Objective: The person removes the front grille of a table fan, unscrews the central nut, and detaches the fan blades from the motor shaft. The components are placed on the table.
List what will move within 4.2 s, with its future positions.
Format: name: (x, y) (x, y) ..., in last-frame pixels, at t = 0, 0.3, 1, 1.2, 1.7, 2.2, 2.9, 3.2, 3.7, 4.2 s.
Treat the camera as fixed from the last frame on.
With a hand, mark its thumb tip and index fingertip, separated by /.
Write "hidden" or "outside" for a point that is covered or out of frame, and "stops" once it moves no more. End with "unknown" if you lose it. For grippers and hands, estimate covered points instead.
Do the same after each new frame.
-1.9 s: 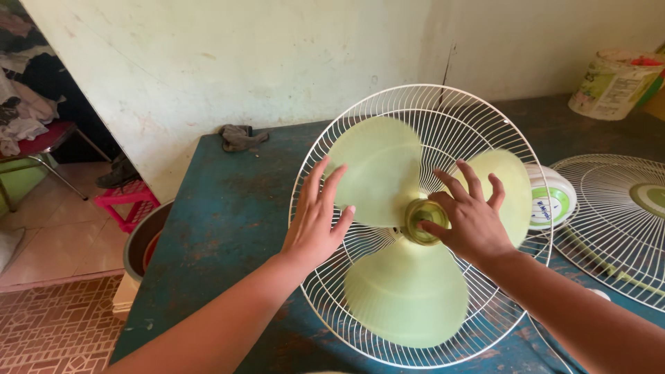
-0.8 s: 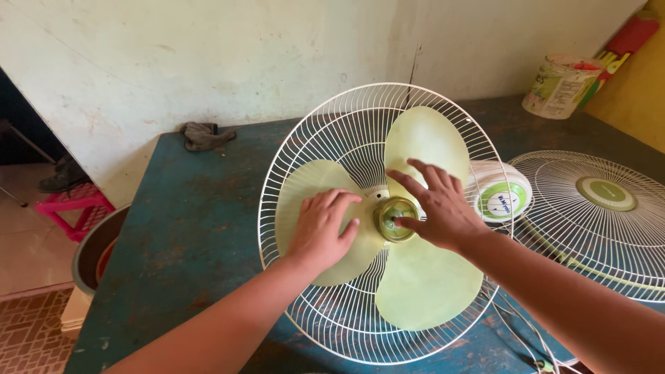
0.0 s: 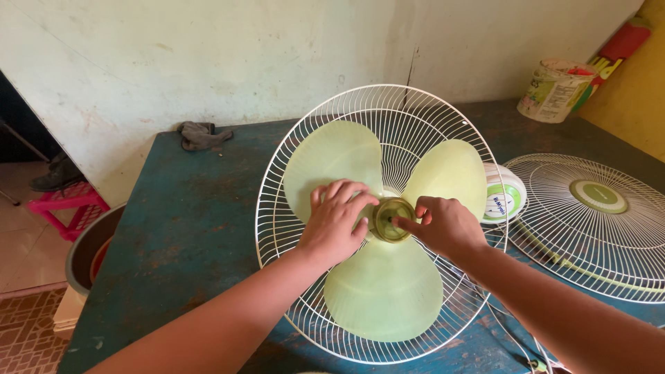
left hand: (365, 222)/(374, 202) (357, 235)/(362, 242) (362, 215)/(358, 193) (371, 210)/(369, 183) (362, 221)/(357, 206) (383, 220)/(372, 185) (395, 216)/(380, 203) (396, 198)/(392, 176) (386, 243)/(374, 249) (370, 277)/(362, 237)
right hand: (395, 226)/(422, 223) (395, 222)/(403, 174) (390, 219)/(412, 218) (393, 220)/(416, 240) (392, 219)/(402, 165) (395, 220)/(419, 219) (397, 219)/(403, 229) (397, 220)/(403, 230) (397, 217)/(399, 237) (399, 217)/(400, 239)

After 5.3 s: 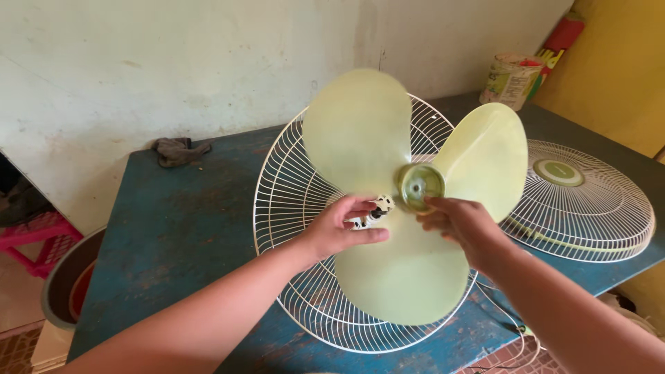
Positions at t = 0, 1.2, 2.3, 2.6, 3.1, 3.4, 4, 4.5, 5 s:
green three-blade fan propeller: (419, 188) (445, 177) (600, 148) (616, 144) (592, 160) (576, 170) (567, 173) (562, 175) (559, 173)
left hand: (381, 235)/(375, 199) (391, 209)/(394, 208) (507, 197)/(507, 183) (520, 199)/(520, 187) (511, 199)/(514, 187) (505, 198)/(507, 185) (497, 199)/(500, 186) (496, 202)/(498, 191) (481, 217)/(493, 197)
right hand: (431, 198)/(422, 210) (473, 248)/(467, 245) (649, 220)/(635, 229) outside/(651, 215) (627, 200)/(615, 211) (611, 206)/(602, 216) (613, 228)/(611, 219) (599, 237)/(608, 230) (596, 241)/(601, 228)

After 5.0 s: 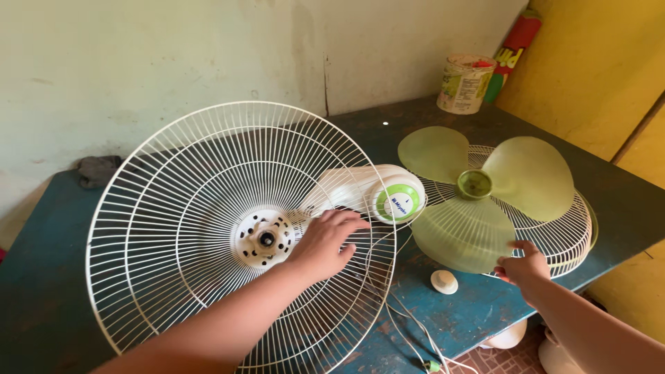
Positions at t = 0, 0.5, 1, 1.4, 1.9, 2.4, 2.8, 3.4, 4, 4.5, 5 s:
green three-blade fan propeller: (474, 185) (453, 182) (454, 185) (434, 194) stops
white fan body with rear wire grille: (263, 238) (263, 238) (263, 238) (263, 238) (263, 238) (263, 238) (263, 238) (263, 238) (264, 247) (256, 251) (255, 250)
left hand: (353, 246)/(366, 224) (388, 275)/(398, 255) (384, 265)/(394, 251) (390, 268)/(401, 245) (368, 260)/(373, 232) (323, 265)/(325, 234) (253, 267)/(256, 243) (232, 276)/(236, 227) (242, 278)/(230, 209) (184, 196)/(177, 160) (170, 217)/(168, 178)
right hand: (501, 259)/(509, 245) (495, 253)/(501, 243) (489, 259)/(499, 251) (487, 251)/(514, 233) (458, 233)/(475, 212) (420, 222)/(433, 194) (326, 229)/(333, 209) (255, 271)/(260, 228) (256, 270)/(270, 232) (249, 277)/(267, 229) (250, 278)/(266, 236)

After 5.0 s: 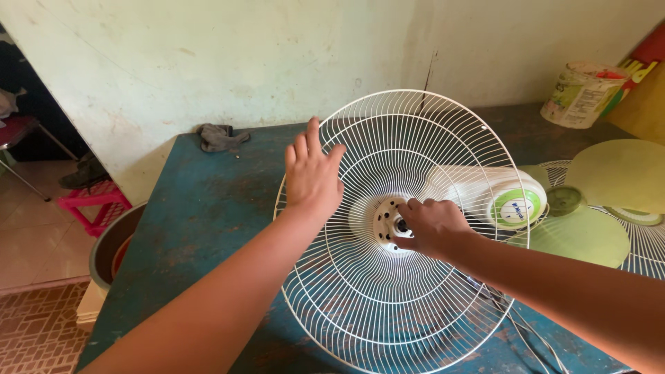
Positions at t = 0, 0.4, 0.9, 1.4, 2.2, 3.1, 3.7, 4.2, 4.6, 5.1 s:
white fan body with rear wire grille: (397, 224) (398, 224) (398, 222) (398, 225) (400, 224) (398, 216) (393, 221) (401, 205) stops
white plastic grille lock nut: (402, 225) (403, 225) (406, 225) (406, 225) (407, 227) (402, 218) (397, 221) (405, 202) stops
left hand: (334, 181)/(339, 146) (342, 191)/(338, 157) (341, 192)/(335, 158) (339, 194)/(335, 159) (339, 195)/(335, 161) (346, 189)/(335, 156) (330, 187)/(329, 158) (314, 151)/(309, 123) (305, 131)/(308, 123) (305, 129)/(308, 121)
right hand: (393, 249)/(406, 214) (393, 250)/(410, 217) (394, 245)/(409, 221) (388, 237)/(421, 231) (393, 240)/(415, 219) (393, 232)/(411, 208) (390, 236)/(397, 204) (399, 219)/(402, 190) (399, 218)/(407, 191) (391, 212)/(412, 188)

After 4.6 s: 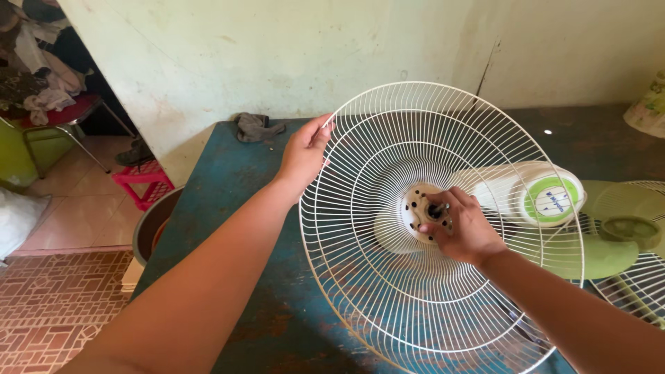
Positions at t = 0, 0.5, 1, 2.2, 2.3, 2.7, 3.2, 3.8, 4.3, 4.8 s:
white plastic grille lock nut: (434, 211) (434, 211) (431, 207) (428, 206) (426, 206) (423, 207) (422, 202) (429, 212) (427, 212) (432, 220)
left hand: (328, 128)/(333, 118) (329, 126)/(334, 117) (327, 123)/(333, 134) (422, 246)/(418, 193) (427, 243)/(416, 192) (421, 239)/(404, 199) (421, 238)/(411, 189) (425, 241)/(412, 198) (405, 224)/(417, 203) (408, 233)/(414, 214)
right hand: (422, 229)/(434, 200) (413, 223)/(440, 198) (411, 219)/(443, 199) (416, 221)/(440, 202) (416, 223)/(438, 203) (419, 231)/(424, 197) (427, 223)/(430, 191) (435, 232)/(420, 198) (410, 232)/(439, 204) (433, 242)/(424, 206)

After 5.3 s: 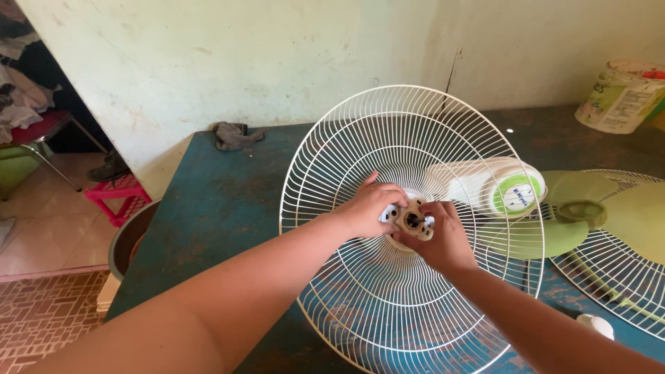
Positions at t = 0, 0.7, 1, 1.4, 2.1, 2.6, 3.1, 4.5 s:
right hand: (395, 240)/(423, 210) (401, 249)/(423, 211) (397, 244)/(425, 222) (407, 248)/(414, 214) (396, 247)/(422, 218) (398, 246)/(422, 212) (410, 248)/(404, 214) (412, 245)/(420, 221)

